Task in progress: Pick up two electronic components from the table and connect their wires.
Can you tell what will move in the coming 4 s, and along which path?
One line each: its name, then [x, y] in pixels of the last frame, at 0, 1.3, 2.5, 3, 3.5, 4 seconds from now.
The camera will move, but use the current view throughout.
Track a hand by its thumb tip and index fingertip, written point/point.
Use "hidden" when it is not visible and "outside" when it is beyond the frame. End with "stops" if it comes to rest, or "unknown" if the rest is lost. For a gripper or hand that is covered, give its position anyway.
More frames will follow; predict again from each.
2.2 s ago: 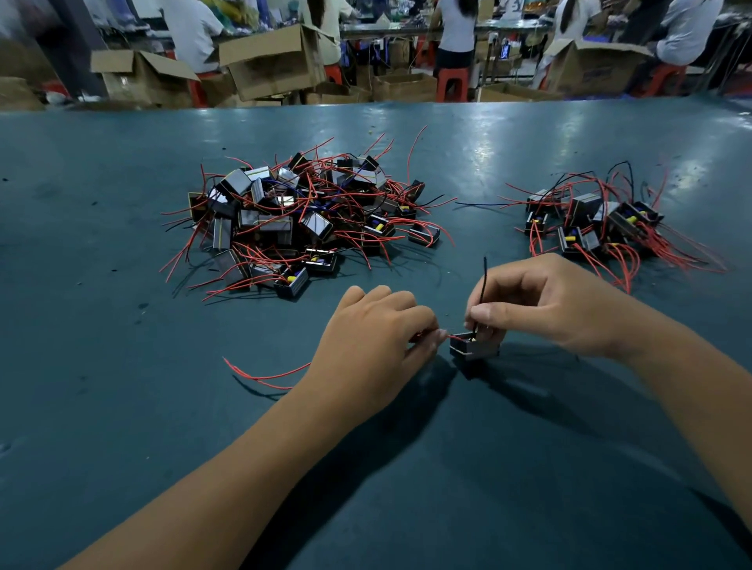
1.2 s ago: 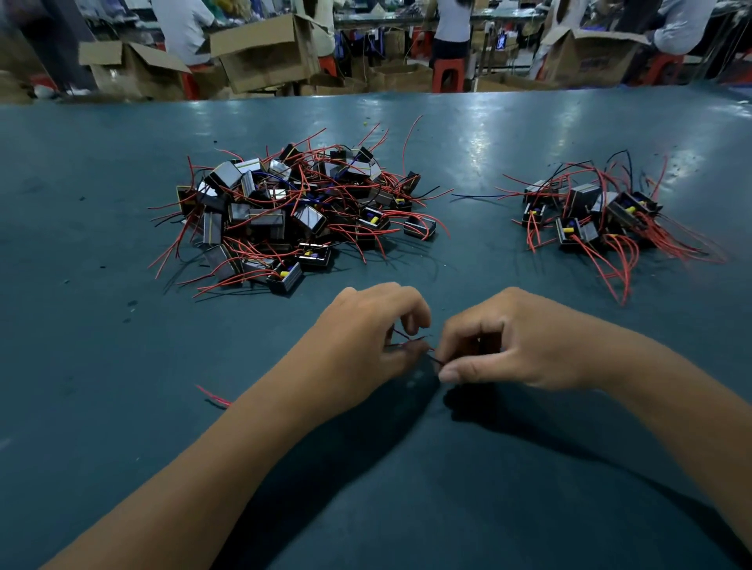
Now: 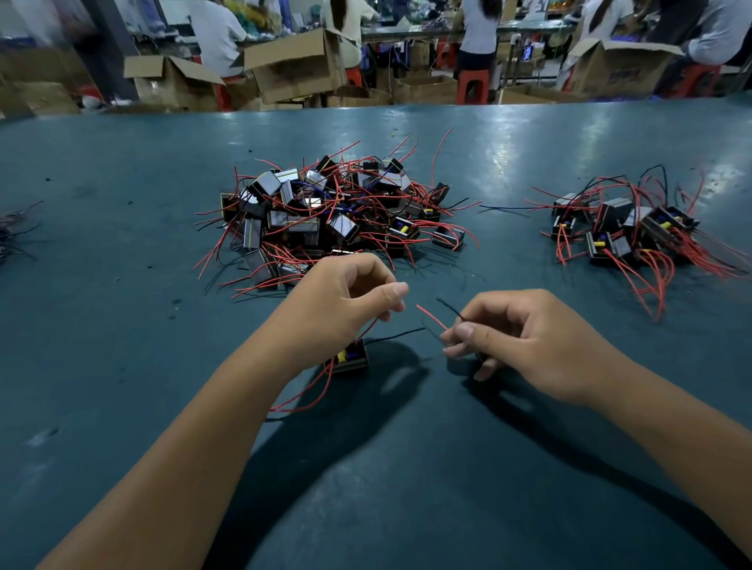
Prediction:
small black electronic module with red and black wires: [349, 356] hidden [375, 366] stops
left hand: [403, 285]/[396, 300] [428, 332]/[420, 325] [432, 307]/[420, 311] [428, 302]/[421, 308] [417, 307]/[416, 319] [405, 304]/[413, 317]
right hand: [458, 329]/[457, 344] [454, 312]/[446, 321] [451, 316]/[440, 313] [449, 318]/[440, 315] stops

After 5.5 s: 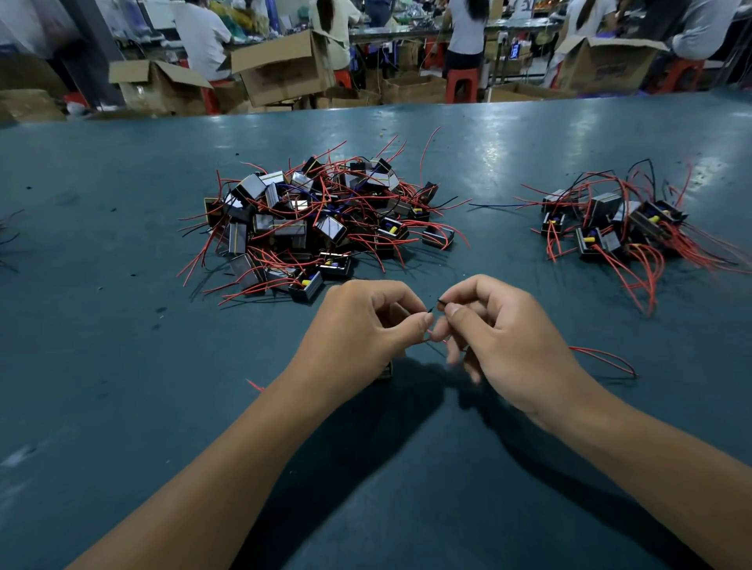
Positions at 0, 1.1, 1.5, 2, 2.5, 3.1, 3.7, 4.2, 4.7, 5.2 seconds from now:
small black electronic module with red and black wires: [383, 370] [366, 386] [372, 416] [373, 415] [389, 407] [391, 409] [389, 406] [402, 403] stops
left hand: [428, 315]/[425, 326] [420, 307]/[434, 299] [423, 317]/[419, 321] [426, 327]/[413, 338] [424, 329]/[434, 318] [432, 327]/[434, 325] [432, 318]/[437, 302] [431, 310]/[427, 311] [430, 314]/[427, 336] [428, 307]/[424, 332]
right hand: [449, 306]/[441, 308] [431, 322]/[433, 335] [430, 339]/[437, 351] [429, 338]/[434, 347] [437, 332]/[440, 342] [441, 339]/[442, 349] [435, 329]/[440, 339] stops

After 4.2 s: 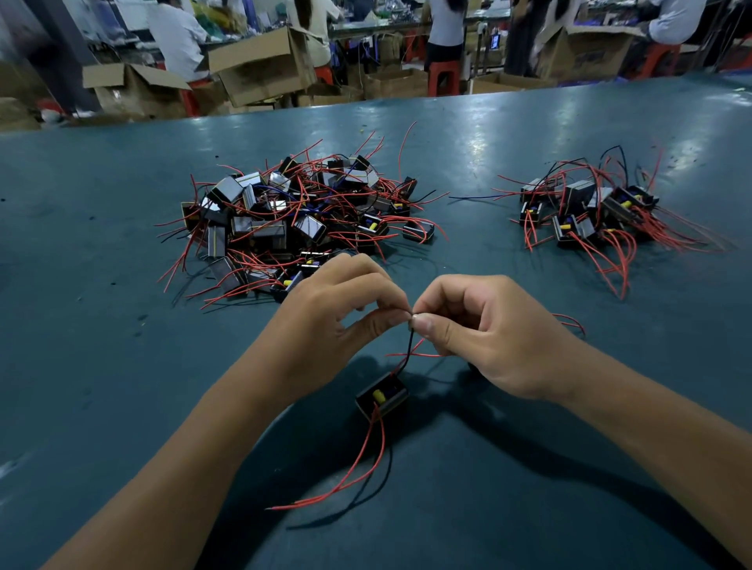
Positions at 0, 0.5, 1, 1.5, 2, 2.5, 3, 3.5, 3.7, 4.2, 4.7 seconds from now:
small black electronic module with red and black wires: [381, 397] [380, 397] [380, 395] [381, 396] [378, 396] [371, 386] [378, 379] [377, 380] [382, 375] [387, 386] [387, 386]
small black electronic module with red and black wires: hidden hidden hidden [493, 358] [494, 363] [495, 367] [496, 372] [496, 371] [492, 362] [480, 368] [476, 366]
left hand: [405, 305]/[403, 306] [404, 308]/[402, 330] [403, 301]/[401, 326] [398, 316]/[398, 318] [402, 335]/[412, 325] [375, 317]/[380, 309] [401, 293]/[415, 296] [398, 296]/[394, 304] [388, 288]/[381, 259] [405, 298]/[405, 313] [410, 306]/[408, 320]
right hand: [412, 323]/[417, 332] [410, 325]/[415, 333] [408, 322]/[413, 329] [445, 283]/[446, 286] [425, 371]/[430, 325] [419, 353]/[423, 354] [422, 317]/[417, 326] [419, 312]/[423, 324] [424, 297]/[422, 304] [416, 295]/[412, 298] [418, 291]/[415, 296]

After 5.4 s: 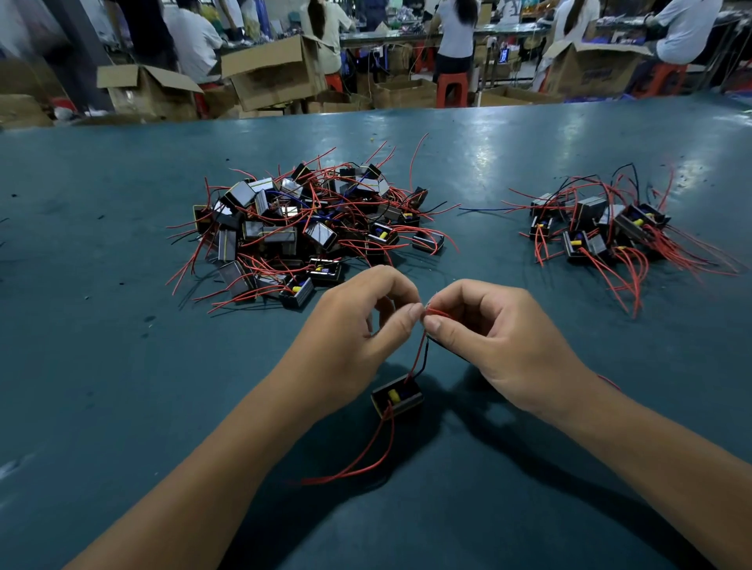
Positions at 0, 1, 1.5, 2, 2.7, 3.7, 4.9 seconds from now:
left hand: [420, 305]/[417, 314] [410, 319]/[422, 313] [418, 326]/[407, 331] [410, 325]/[422, 309] [417, 317]/[411, 321] [416, 327]/[415, 318] [428, 316]/[425, 321]
right hand: [422, 320]/[423, 324] [427, 341]/[427, 350] [418, 339]/[422, 348] [429, 330]/[432, 340] [426, 333]/[429, 341] [425, 337]/[428, 347] [426, 318]/[429, 326]

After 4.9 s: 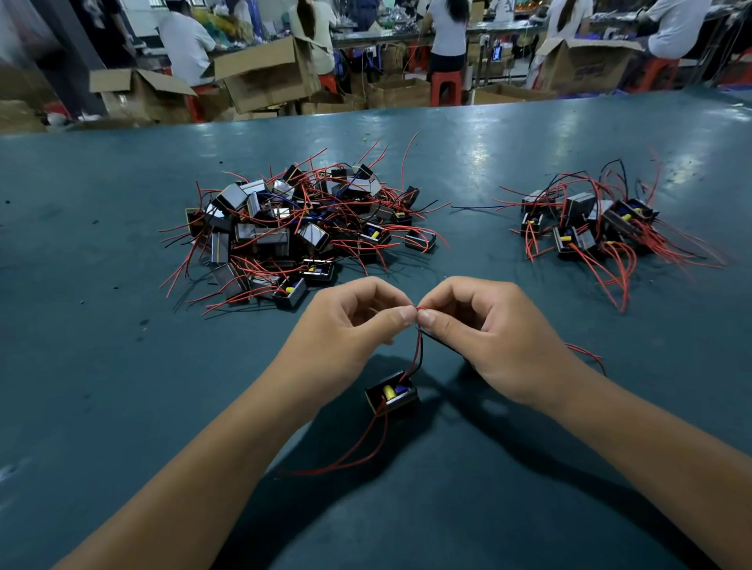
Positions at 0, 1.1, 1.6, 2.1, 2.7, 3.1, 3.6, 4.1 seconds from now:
small black electronic module with red and black wires: [391, 394] [388, 389] [379, 388] [381, 380] [376, 384] [423, 362] [518, 265] hidden
small black electronic module with red and black wires: hidden [478, 363] [479, 358] [487, 355] [496, 351] [451, 352] [537, 260] hidden
left hand: [417, 314]/[414, 319] [418, 323]/[422, 326] [411, 318]/[409, 327] [418, 321]/[407, 321] [396, 359]/[376, 327] [401, 353]/[413, 345] [382, 329]/[403, 314] [391, 329]/[416, 315]
right hand: [416, 316]/[418, 324] [429, 305]/[432, 313] [433, 302]/[440, 312] [425, 311]/[437, 305] [483, 373]/[477, 337] [407, 362]/[449, 341] [504, 267]/[542, 263] [555, 218]/[591, 187]

